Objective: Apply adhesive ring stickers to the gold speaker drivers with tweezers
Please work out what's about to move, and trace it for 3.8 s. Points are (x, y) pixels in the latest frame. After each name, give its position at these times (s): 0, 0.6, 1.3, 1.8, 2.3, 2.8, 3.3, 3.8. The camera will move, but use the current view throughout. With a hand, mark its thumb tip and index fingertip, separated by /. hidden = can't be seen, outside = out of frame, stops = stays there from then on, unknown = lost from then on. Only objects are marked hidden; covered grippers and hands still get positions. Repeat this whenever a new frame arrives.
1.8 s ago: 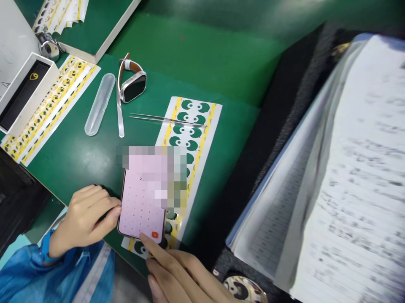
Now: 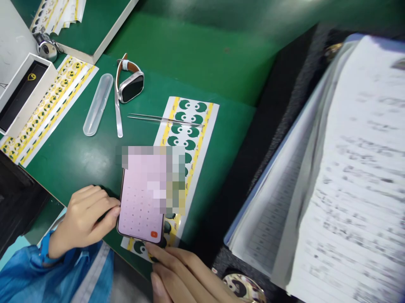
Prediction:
left hand: (117, 206)/(121, 209) (116, 209)/(131, 202) (110, 204)/(127, 198) stops

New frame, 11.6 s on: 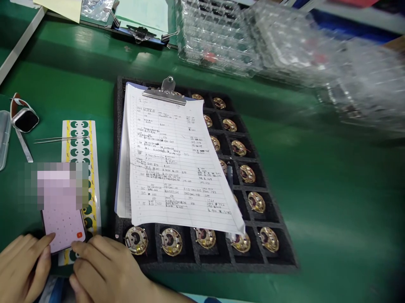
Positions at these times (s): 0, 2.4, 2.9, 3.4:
left hand: (45, 243)/(55, 238) (50, 257)/(63, 248) (48, 254)/(56, 248) (50, 249)/(60, 244)

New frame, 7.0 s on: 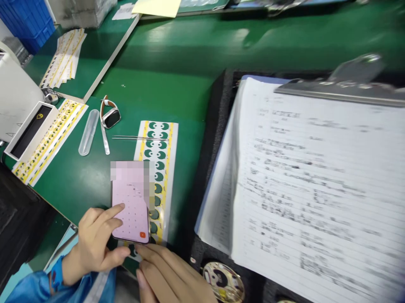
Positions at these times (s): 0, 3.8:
left hand: (126, 252)/(120, 227) (118, 257)/(122, 247)
right hand: (145, 264)/(135, 269) (155, 264)/(142, 266)

